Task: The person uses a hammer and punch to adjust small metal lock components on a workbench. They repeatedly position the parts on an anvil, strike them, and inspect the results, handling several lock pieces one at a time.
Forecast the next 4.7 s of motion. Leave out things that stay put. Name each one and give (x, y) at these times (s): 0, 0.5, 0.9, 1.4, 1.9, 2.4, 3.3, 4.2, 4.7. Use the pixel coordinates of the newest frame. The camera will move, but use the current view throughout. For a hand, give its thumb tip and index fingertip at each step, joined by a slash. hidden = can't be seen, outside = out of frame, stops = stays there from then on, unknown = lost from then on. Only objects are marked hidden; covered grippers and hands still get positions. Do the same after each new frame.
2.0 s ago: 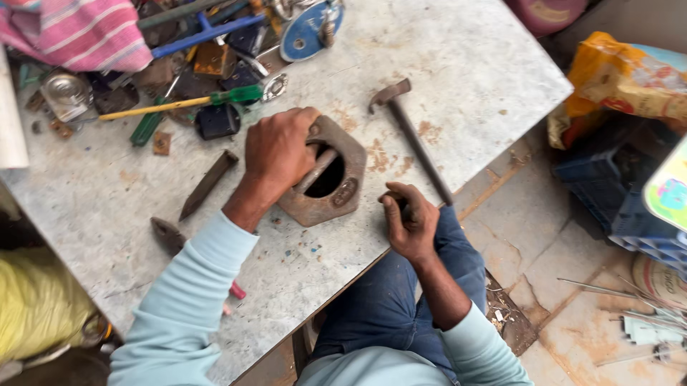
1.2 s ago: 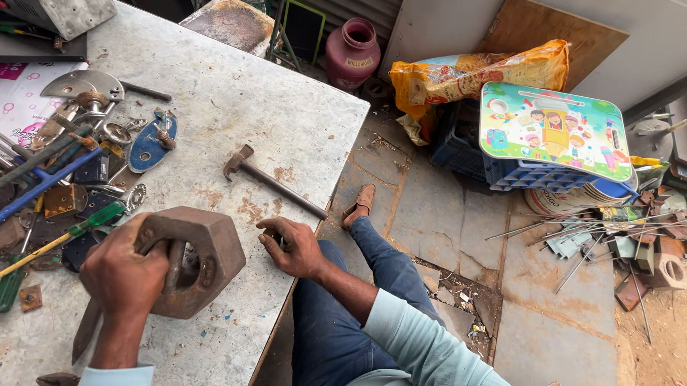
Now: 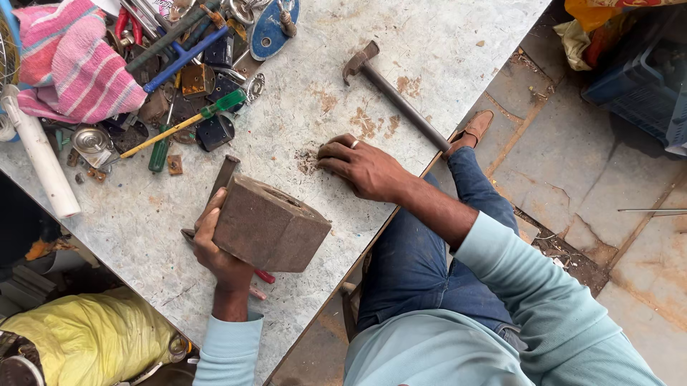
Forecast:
hexagonal iron weight (anvil): (270, 225) (272, 218) (280, 209) (291, 183) (295, 170) (273, 163) stops
small oblong metal lock piece: (303, 166) (303, 166) (303, 166) (303, 166) (303, 166) (364, 142) (356, 207) (332, 221) (302, 226)
left hand: (265, 222)/(218, 214) (259, 209)/(217, 205) (259, 193)/(229, 180) (269, 153)/(261, 126) (293, 141)/(287, 112) (300, 134)/(282, 115) (360, 218)/(351, 199) (336, 228)/(330, 222) (306, 240)/(294, 232)
right hand: (329, 172)/(316, 161) (319, 166)/(311, 159) (365, 139)/(362, 133) (373, 129)/(369, 109) (397, 119)/(387, 107) (370, 153)/(371, 133) (375, 212)/(370, 193) (384, 171)/(384, 159) (366, 159)/(367, 138)

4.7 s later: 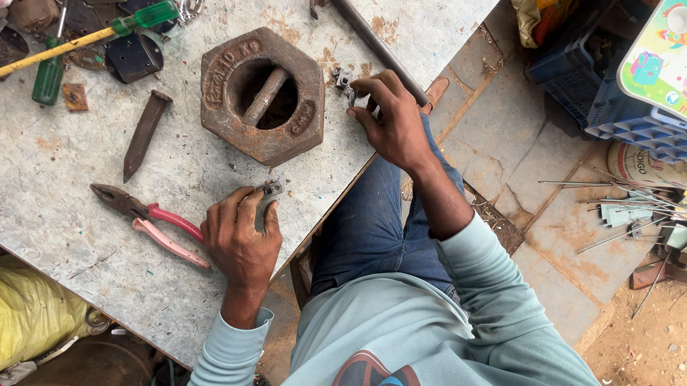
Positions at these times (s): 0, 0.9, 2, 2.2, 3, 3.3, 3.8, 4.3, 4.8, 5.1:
small silver lock piece: (351, 94) (330, 181) (326, 184) (326, 180) (237, 97) (212, 91) (266, 181) (271, 190) (220, 208) (210, 208)
left hand: (272, 203)/(258, 193) (338, 191)/(325, 167) (333, 196)/(322, 176) (319, 191)/(325, 173) (240, 110)/(228, 81) (221, 98)/(203, 81) (270, 192)/(262, 172) (274, 195)/(269, 177) (223, 216)/(216, 200) (222, 213)/(206, 193)
right hand: (349, 111)/(352, 85) (347, 184)/(331, 172) (334, 187)/(334, 181) (347, 182)/(338, 174) (363, 173)/(358, 163) (360, 172)/(356, 163) (368, 137)/(369, 126) (368, 92)/(325, 72) (296, 216)/(275, 198) (265, 226)/(229, 211)

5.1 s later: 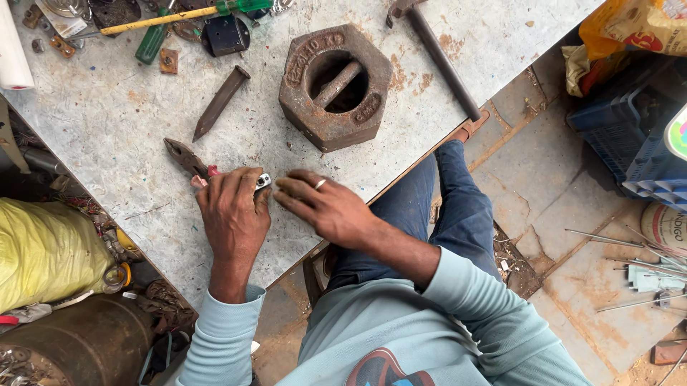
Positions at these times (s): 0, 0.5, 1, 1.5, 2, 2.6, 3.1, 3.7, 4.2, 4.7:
hexagonal iron weight (anvil): (336, 86) (329, 91) (335, 119) (359, 129) (346, 91) (355, 106) (354, 120) (345, 94) stops
left hand: (268, 191)/(258, 169) (322, 176)/(270, 121) (348, 202)/(289, 149) (353, 177)/(307, 96) (341, 120)/(301, 45) (350, 139)/(311, 65) (344, 101)/(342, 66) (286, 18)/(318, 34) outside (251, 198)/(239, 176)
right hand: (304, 210)/(276, 188) (305, 159)/(331, 116) (310, 179)/(338, 145) (316, 137)/(347, 109) (303, 40)/(323, 49) (349, 134)/(365, 61) (345, 74)/(347, 49) outside/(344, 23) (420, 76)/(400, 70) (411, 168)/(416, 150)

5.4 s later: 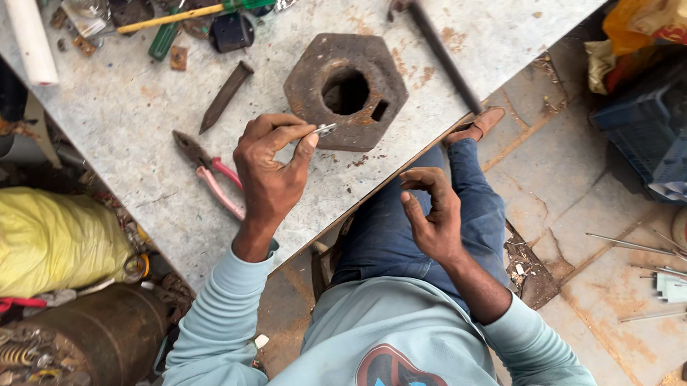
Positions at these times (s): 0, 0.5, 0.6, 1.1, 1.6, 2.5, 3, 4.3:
steel punch: (225, 96) (225, 96) (225, 96) (225, 96) (225, 96) (225, 96) (221, 91) (379, 61)
small silver lock piece: (324, 130) (386, 113) (390, 113) (390, 110) (384, 109) (384, 113) stops
left hand: (317, 135)/(311, 125) (372, 138)/(374, 125) (376, 137)/(376, 124) (380, 124)/(376, 107) (376, 123)/(369, 112) (374, 120)/(360, 105) (227, 107)/(211, 87) (389, 81)/(383, 56)
right hand: (404, 192)/(408, 176) (422, 190)/(429, 175) (423, 189)/(429, 174) (427, 190)/(432, 176) (428, 191)/(432, 177) (432, 192)/(437, 177) (443, 193)/(450, 177) (447, 196)/(457, 178)

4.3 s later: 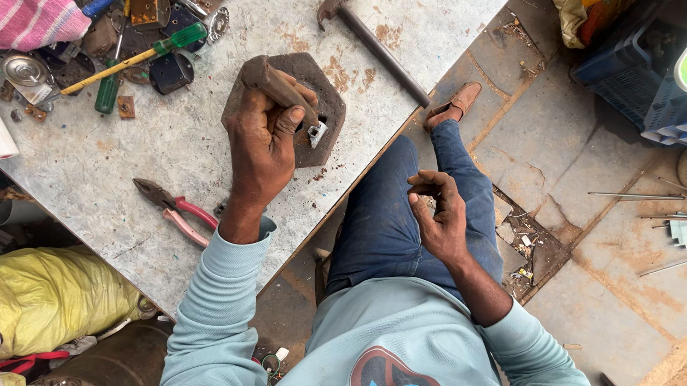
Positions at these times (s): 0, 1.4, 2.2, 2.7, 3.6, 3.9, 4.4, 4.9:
claw hammer: (378, 49) (370, 51) (358, 52) (358, 52) (358, 52) (358, 52) (358, 52) (365, 46)
steel punch: (281, 91) (292, 80) (284, 81) (279, 79) (281, 78) (282, 77) (287, 74) (292, 73)
left hand: (302, 106)/(294, 81) (313, 84)/(304, 71) (307, 89)/(298, 73) (303, 86)/(297, 72) (305, 87)/(298, 73) (306, 88)/(297, 72) (311, 89)/(299, 65) (319, 86)/(303, 70)
right hand: (410, 195)/(419, 175) (393, 90)/(396, 58) (304, 153)/(325, 134) (304, 150)/(326, 138) (306, 149)/(326, 136) (306, 151)/(326, 136) (307, 154)/(327, 139) (379, 65)/(392, 33)

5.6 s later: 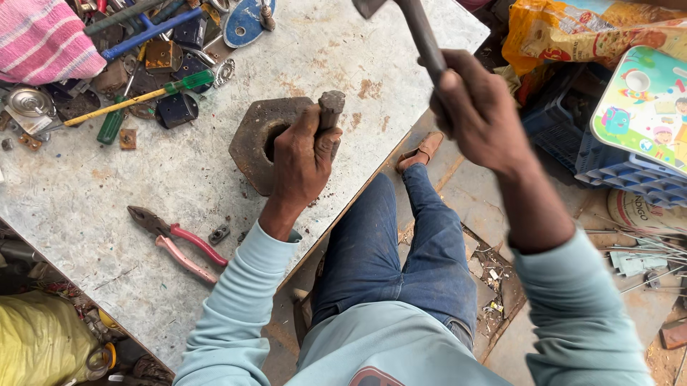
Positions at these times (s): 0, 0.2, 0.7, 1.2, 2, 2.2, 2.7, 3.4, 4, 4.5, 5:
claw hammer: (423, 38) (525, 37) (483, 54) (404, 118) (346, 106) stops
steel punch: (327, 120) (332, 121) (319, 115) (295, 117) (112, 206) (110, 214) (121, 210) (120, 216) (129, 219) (136, 218) (142, 221)
small silver lock piece: (322, 156) (322, 156) (322, 156) (322, 156) (325, 169) (330, 155) (321, 150) (190, 180) (108, 200) hidden hidden
small grey metal lock piece: (244, 237) (244, 237) (244, 237) (244, 237) (244, 237) (244, 237) (244, 237) (244, 237) (244, 237) (258, 232) (277, 216)
left hand: (339, 126)/(329, 117) (338, 128)/(331, 104) (325, 119)/(327, 116) (295, 127)/(306, 108) (75, 207)/(104, 193) (85, 223)/(109, 205) (98, 220)/(123, 203) (95, 224)/(119, 201) (106, 228)/(129, 205) (107, 229)/(130, 205) (107, 234)/(128, 210)
right hand: (444, 79)/(423, 75) (459, 123)/(449, 79) (488, 101)/(488, 51) (411, 139)/(416, 113) (329, 177)/(316, 165) (330, 149)/(322, 144) (333, 147)/(319, 140) (204, 188)/(207, 186) (264, 209)/(251, 208) (280, 233)/(276, 218) (297, 206)/(296, 208)

